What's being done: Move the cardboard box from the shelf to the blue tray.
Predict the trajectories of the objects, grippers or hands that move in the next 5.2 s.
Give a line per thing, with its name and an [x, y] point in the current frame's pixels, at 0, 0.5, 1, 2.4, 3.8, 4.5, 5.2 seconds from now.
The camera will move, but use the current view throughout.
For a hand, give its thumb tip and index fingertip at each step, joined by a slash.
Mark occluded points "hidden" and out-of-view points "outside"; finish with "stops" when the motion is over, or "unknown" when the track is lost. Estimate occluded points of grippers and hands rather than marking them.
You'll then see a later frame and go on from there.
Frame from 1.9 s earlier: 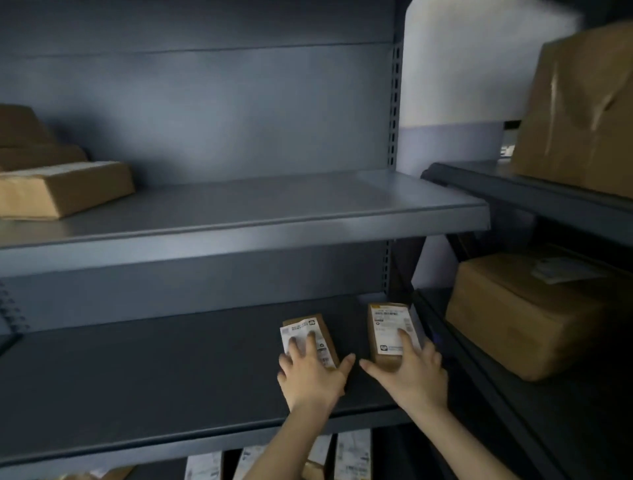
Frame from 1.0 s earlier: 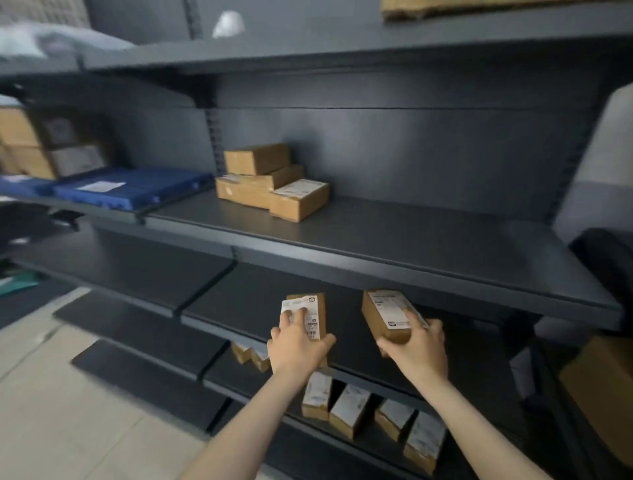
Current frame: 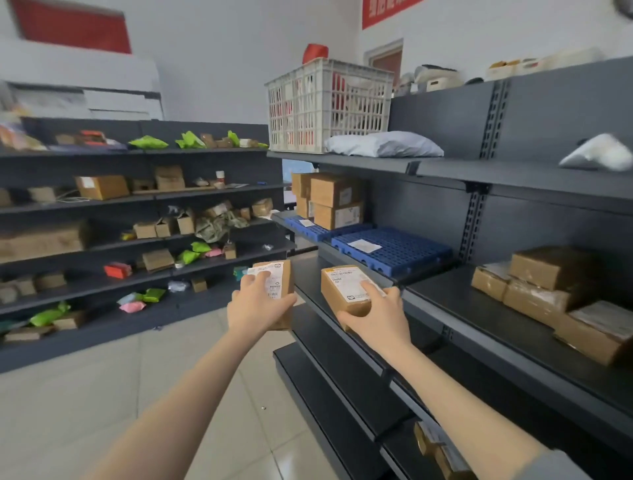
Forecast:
small cardboard box with white label: [272, 290] [291, 234] [335, 225] [389, 238] [393, 232] [393, 232] hidden
small cardboard box with white label: [348, 290] [360, 221] [393, 220] [383, 214] hidden [318, 224] hidden
left hand: [291, 292]/[267, 270] [311, 230]/[292, 215] [350, 217]/[337, 206] [374, 225]/[378, 213] [360, 215]/[373, 197] [398, 355]/[439, 314] [540, 450]/[559, 423]
right hand: [338, 308]/[364, 276] [353, 233]/[370, 212] [384, 233]/[402, 218] [385, 234]/[413, 228] [364, 234]/[404, 230] outside outside

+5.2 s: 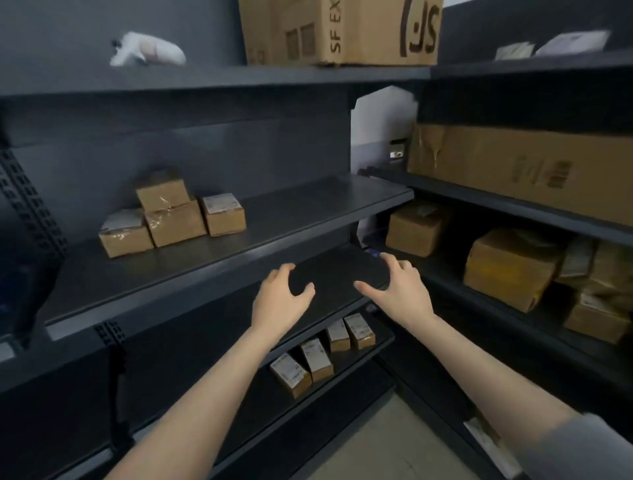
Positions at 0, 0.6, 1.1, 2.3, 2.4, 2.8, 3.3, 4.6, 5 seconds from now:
small cardboard box with white label: [291, 374] [291, 374] [291, 371] [255, 378] [249, 385] [176, 468] outside hidden outside
small cardboard box with white label: [316, 359] [316, 359] [315, 362] [308, 361] [299, 365] [250, 416] outside outside outside
left hand: [311, 278]/[294, 261] [302, 375]/[293, 361] [307, 373]/[294, 359] [282, 390]/[275, 378] [276, 397]/[269, 385] [220, 474]/[205, 461] outside unknown
right hand: [356, 279]/[383, 250] [333, 366]/[343, 347] [312, 374]/[322, 354] [305, 377]/[311, 355] [298, 383]/[303, 359] [251, 439]/[254, 406] outside outside outside

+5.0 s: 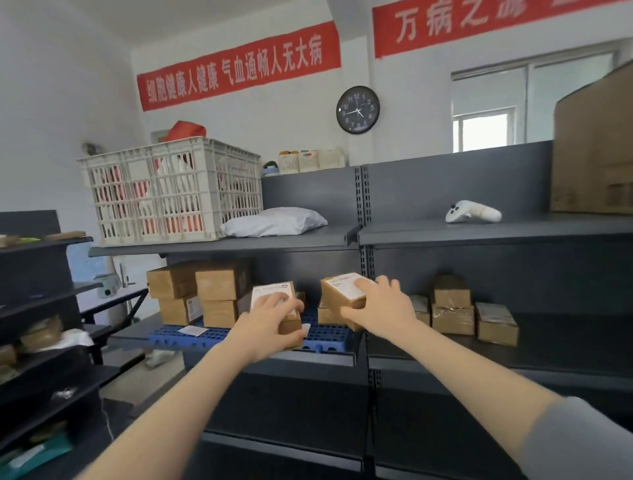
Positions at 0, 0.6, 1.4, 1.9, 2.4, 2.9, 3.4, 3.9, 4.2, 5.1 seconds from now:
small cardboard box with white label: [277, 310] [272, 307] [287, 292] [289, 293] [282, 293] [281, 291] [281, 291] hidden hidden hidden
small cardboard box with white label: [345, 295] [333, 295] [327, 288] [326, 289] [329, 292] [329, 292] [329, 292] hidden hidden hidden
left hand: [306, 329]/[304, 306] [277, 323]/[283, 308] [296, 296]/[298, 285] [294, 303]/[301, 284] [283, 294]/[290, 272] [298, 306]/[309, 284] [400, 335]/[409, 308] outside outside outside
right hand: [342, 306]/[357, 279] [318, 301]/[341, 284] [314, 292]/[335, 285] [308, 292]/[333, 277] [305, 286]/[332, 269] [324, 308]/[357, 287] [468, 363]/[526, 339] outside outside outside

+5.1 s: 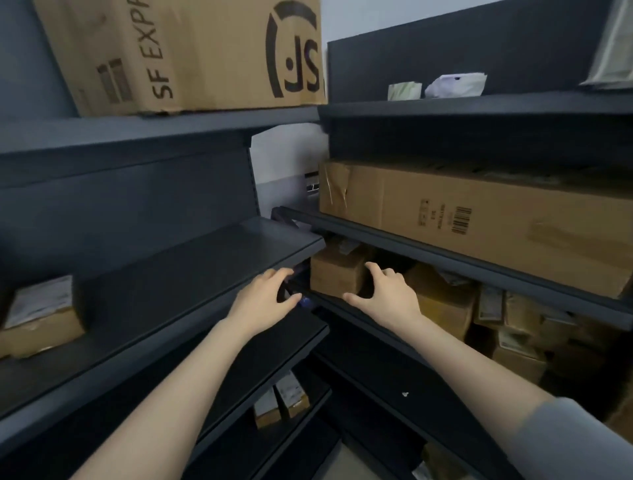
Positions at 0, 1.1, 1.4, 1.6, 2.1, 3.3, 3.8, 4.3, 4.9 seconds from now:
small cardboard box with white label: [266, 408] [266, 408] [266, 408] [268, 407] [265, 399] outside hidden hidden hidden
small cardboard box with white label: [292, 394] [292, 394] [292, 394] [292, 393] [289, 387] outside outside hidden hidden
left hand: [300, 289]/[293, 266] [294, 421]/[289, 401] [277, 431]/[269, 414] [270, 411]/[259, 398] [281, 401]/[257, 396] outside unknown
right hand: [344, 289]/[369, 257] [313, 417]/[325, 388] [301, 426]/[311, 400] [294, 413]/[302, 390] [285, 407]/[303, 386] outside outside unknown

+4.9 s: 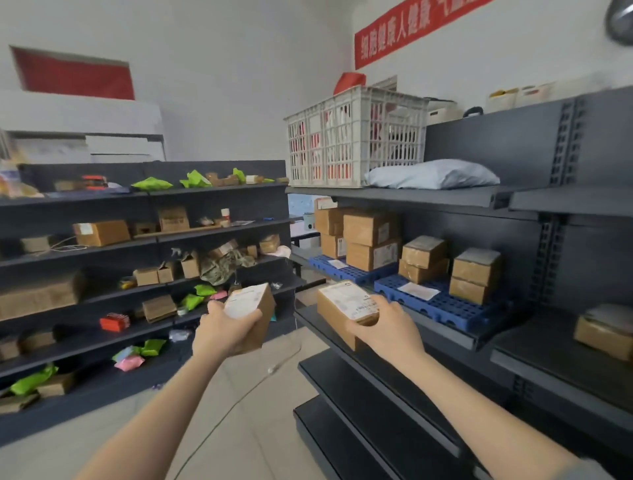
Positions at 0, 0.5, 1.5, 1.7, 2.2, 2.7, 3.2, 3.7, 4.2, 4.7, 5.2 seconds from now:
small cardboard box with white label: [248, 313] [301, 245] [364, 226] [376, 221] [387, 212] [392, 219] [384, 219] [373, 214] [379, 213] [390, 217] [401, 219]
small cardboard box with white label: [348, 310] [393, 239] [466, 236] [467, 236] [473, 240] [474, 247] [462, 244] stops
left hand: [260, 309]/[224, 309] [310, 239]/[281, 236] [374, 229]/[361, 219] [391, 230]/[385, 219] [408, 225]/[401, 212] [416, 230]/[408, 219] [407, 218]/[403, 209] [391, 228]/[392, 221] [402, 227]/[405, 225] [398, 227]/[406, 231] [413, 232]/[423, 238]
right hand: [346, 317]/[369, 290] [387, 245]/[415, 225] [445, 238]/[481, 224] [445, 237]/[483, 225] [445, 237]/[489, 229] [449, 240]/[488, 231] [442, 228]/[479, 216] [396, 227]/[420, 224] [398, 234]/[427, 228] [424, 228]/[440, 235] [439, 232]/[433, 243]

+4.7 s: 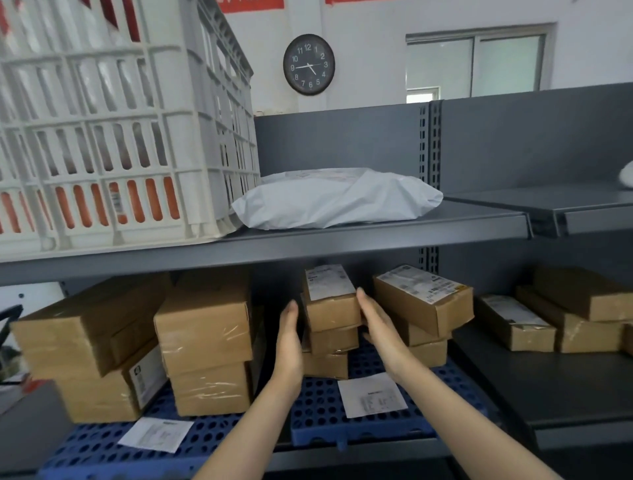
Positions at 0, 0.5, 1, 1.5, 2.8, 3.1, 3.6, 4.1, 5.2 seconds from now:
small cardboard box with white label: [329, 296] [343, 290] [342, 289] [336, 286] [320, 298] [320, 298] [339, 294] stops
left hand: [296, 301]/[293, 299] [310, 298]/[336, 304] [302, 292]/[320, 306] [307, 290]/[331, 296] [280, 293]/[288, 299] [303, 284]/[317, 291] [313, 283]/[332, 291] [305, 308]/[308, 315] [475, 317]/[418, 300]
right hand: [356, 290]/[356, 289] [362, 286]/[337, 303] [365, 283]/[346, 297] [358, 278]/[334, 294] [375, 312]/[376, 316] [361, 293]/[359, 300] [365, 291]/[365, 296] [378, 308]/[378, 312] [511, 302]/[506, 294]

